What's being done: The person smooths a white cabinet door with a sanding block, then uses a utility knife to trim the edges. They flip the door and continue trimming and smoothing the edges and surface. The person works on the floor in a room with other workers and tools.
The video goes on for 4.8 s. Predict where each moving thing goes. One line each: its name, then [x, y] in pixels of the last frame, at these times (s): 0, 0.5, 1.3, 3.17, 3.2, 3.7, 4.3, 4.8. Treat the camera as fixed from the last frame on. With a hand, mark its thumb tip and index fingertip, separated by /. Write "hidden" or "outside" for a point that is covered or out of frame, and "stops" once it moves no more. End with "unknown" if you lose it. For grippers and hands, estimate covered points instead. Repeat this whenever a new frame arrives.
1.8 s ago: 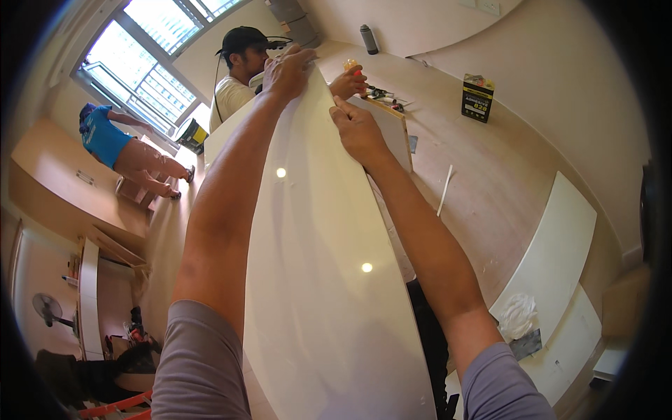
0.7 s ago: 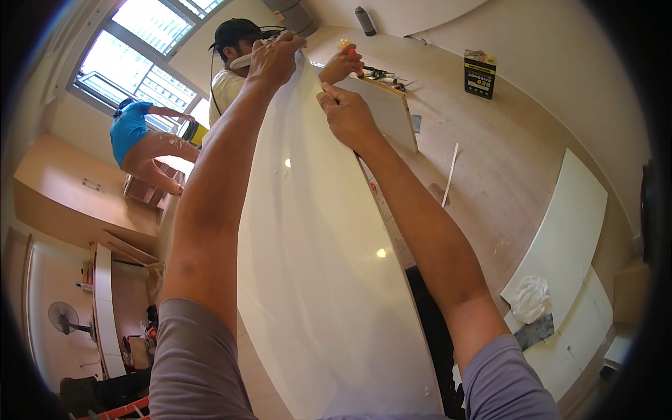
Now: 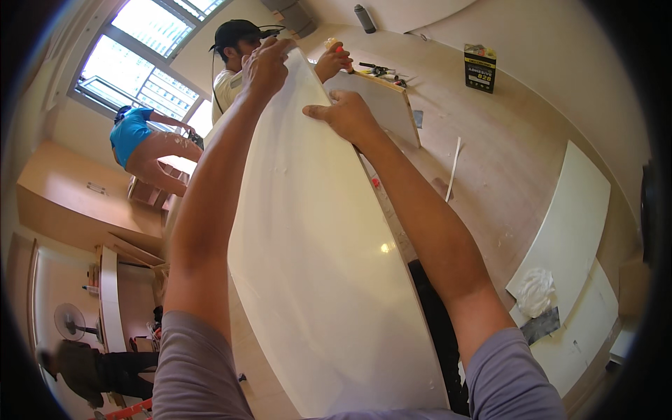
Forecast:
white cabinet door: [315, 231] [321, 231] [316, 237] [315, 243] [314, 238] [326, 221] [332, 223] [348, 219]
gray utility knife: [262, 50] [256, 63] [262, 91] [263, 105] [261, 99] [266, 148] [281, 167] [293, 157]
left hand: [283, 62]/[299, 45] [293, 56]/[306, 43] [305, 92]/[323, 80] [304, 100]/[322, 87] [305, 100]/[323, 87] [257, 118]/[251, 106] [264, 143]/[262, 131] [273, 131]/[274, 120]
right hand: [307, 112]/[324, 107] [311, 112]/[324, 109] [310, 123]/[334, 106] [315, 127]/[330, 109] [314, 125]/[329, 107] [322, 107]/[345, 90] [308, 96]/[312, 70] [315, 61]/[323, 38]

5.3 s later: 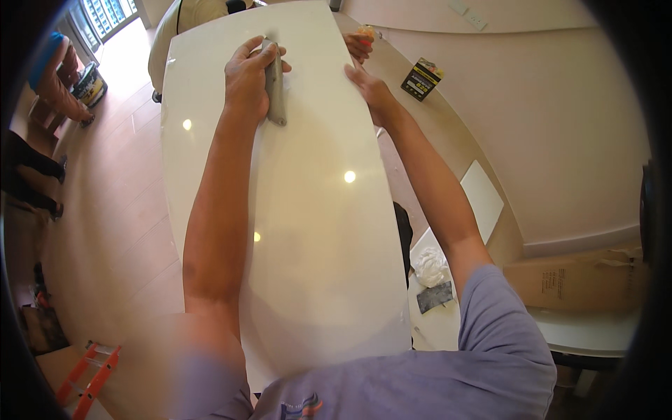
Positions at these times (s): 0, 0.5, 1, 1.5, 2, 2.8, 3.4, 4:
white cabinet door: [292, 173] [283, 186] [282, 183] [290, 186] [293, 208] [332, 269] [301, 274] [298, 278]
gray utility knife: [274, 80] [285, 76] [282, 80] [280, 83] [251, 89] [336, 245] [338, 247] [342, 246]
left hand: [274, 47]/[266, 41] [285, 46]/[272, 42] [284, 47]/[280, 46] [284, 51]/[284, 47] [253, 60]/[257, 59] [359, 240]/[359, 221] [362, 231]/[362, 224] [366, 231]/[365, 224]
right hand: [348, 64]/[335, 55] [387, 171]/[382, 154] [363, 90]/[356, 96] [354, 76]/[351, 74] [371, 264]/[371, 235] [422, 319]/[412, 307] [405, 306]/[386, 294] [408, 310]/[391, 295]

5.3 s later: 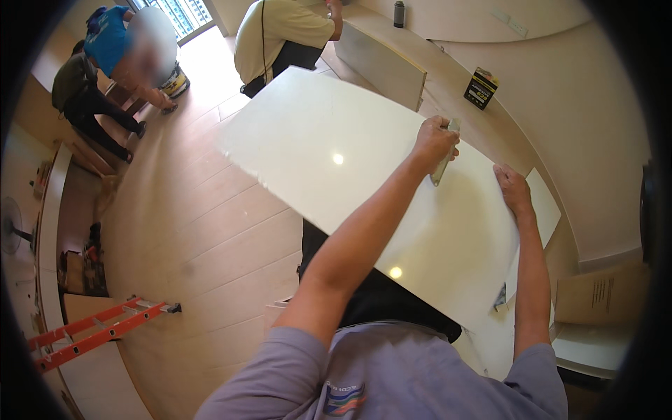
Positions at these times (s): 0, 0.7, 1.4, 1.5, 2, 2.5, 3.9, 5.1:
white cabinet door: [383, 173] [381, 213] [378, 204] [373, 202] [376, 209] [378, 207] [368, 209] [374, 208]
gray utility knife: [445, 152] [431, 234] [337, 214] [322, 215] [320, 211] [322, 211] [247, 133] [254, 135]
left hand: [457, 136]/[453, 129] [449, 217]/[449, 215] [346, 199]/[343, 189] [329, 202]/[326, 189] [330, 198]/[324, 185] [331, 196]/[327, 185] [248, 137]/[244, 126] [251, 139]/[252, 128]
right hand: [498, 167]/[500, 172] [529, 198]/[530, 197] [373, 153]/[368, 132] [359, 149]/[354, 130] [371, 154]/[365, 134] [383, 126]/[380, 115] [390, 134]/[390, 144] [390, 135]/[389, 143]

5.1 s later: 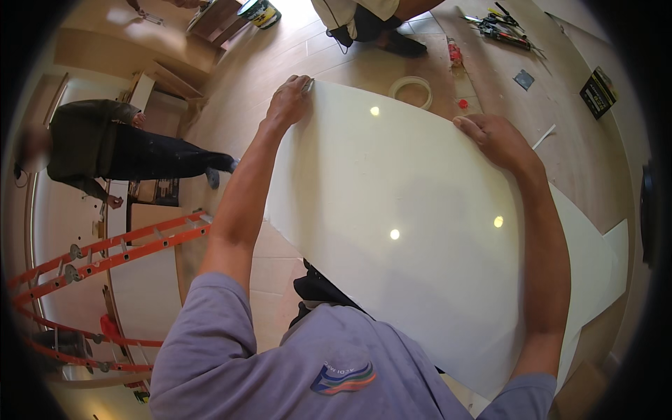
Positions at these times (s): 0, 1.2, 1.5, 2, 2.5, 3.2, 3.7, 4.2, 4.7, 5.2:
white cabinet door: [404, 215] [426, 222] [425, 230] [425, 230] [419, 222] [424, 232] [436, 239] [438, 236] [448, 238] [436, 236]
gray utility knife: [309, 88] [372, 101] [393, 111] [372, 126] [350, 143] [393, 110] [458, 139] [393, 107] [417, 118] [388, 154]
left hand: [304, 93]/[309, 80] [362, 109]/[368, 90] [383, 118]/[388, 97] [463, 161]/[471, 141] [359, 126]/[355, 110] [384, 116]/[388, 95] [449, 147]/[457, 122] [387, 115]/[389, 100] [406, 128]/[412, 105] [506, 189]/[516, 159]
right hand: [461, 121]/[463, 129] [460, 117]/[460, 117] [467, 97]/[469, 91] [515, 76]/[505, 78] [415, 145]/[413, 114] [536, 166]/[533, 168] [532, 164]/[529, 166] [527, 161]/[527, 169] [525, 159]/[525, 169] [555, 136]/[547, 133]

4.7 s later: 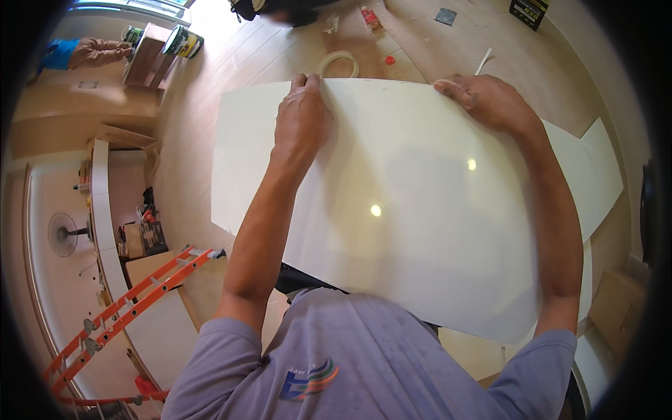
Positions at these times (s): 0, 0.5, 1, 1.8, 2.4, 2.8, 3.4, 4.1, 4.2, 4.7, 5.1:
white cabinet door: [383, 189] [369, 191] [338, 199] [302, 169] [388, 217] [404, 189] [371, 189] [277, 237] [271, 239] [234, 213] [377, 106]
gray utility knife: [321, 89] [300, 133] [277, 186] [219, 191] [224, 192] [209, 185] [209, 211] [193, 208] [191, 211] [175, 176] [267, 64]
left hand: [313, 102]/[314, 79] [425, 119]/[426, 86] [277, 171]/[274, 147] [214, 181]/[212, 165] [215, 178]/[216, 159] [200, 173]/[208, 163] [200, 201]/[209, 193] [183, 190]/[197, 187] [181, 190]/[195, 188] [167, 154]/[184, 155] [277, 67]/[278, 54]
right hand: [441, 83]/[452, 95] [466, 47]/[463, 51] [338, 123]/[335, 82] [241, 131]/[230, 104] [527, 125]/[539, 103] [626, 237]/[633, 232] [458, 319]/[456, 288] [497, 341]/[479, 307] [495, 337]/[476, 304] [543, 250]/[518, 220] [584, 134]/[570, 107]

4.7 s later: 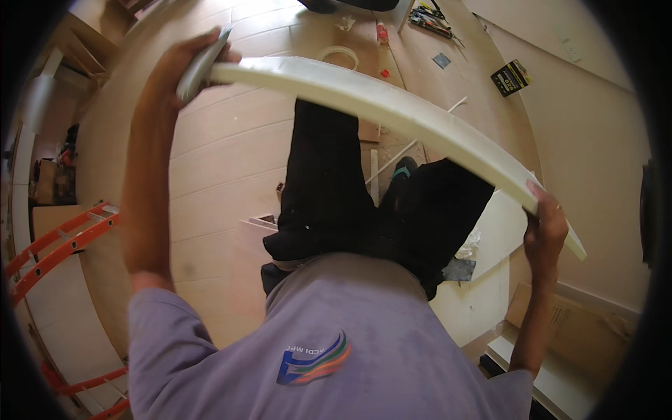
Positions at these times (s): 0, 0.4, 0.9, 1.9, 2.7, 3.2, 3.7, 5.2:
white cabinet door: [404, 110] [437, 104] [445, 123] [476, 143] [471, 132] [456, 127] [434, 115] [393, 92]
gray utility knife: [204, 65] [342, 23] [377, 68] [309, 44] [322, 124] [331, 141] [338, 124] [356, 124]
left hand: [219, 33]/[231, 47] [354, 31]/[352, 22] [381, 56]/[379, 63] [306, 34]/[316, 39] [328, 121]/[332, 110] [335, 143]/[337, 134] [336, 131]/[337, 125] [357, 131]/[353, 123]
right hand: [534, 208]/[532, 184] [539, 167]/[535, 150] [527, 162]/[520, 147] [459, 115]/[461, 103] [446, 96]/[446, 89] [450, 102]/[453, 96] [416, 92]/[412, 79] [384, 85]/[390, 76]

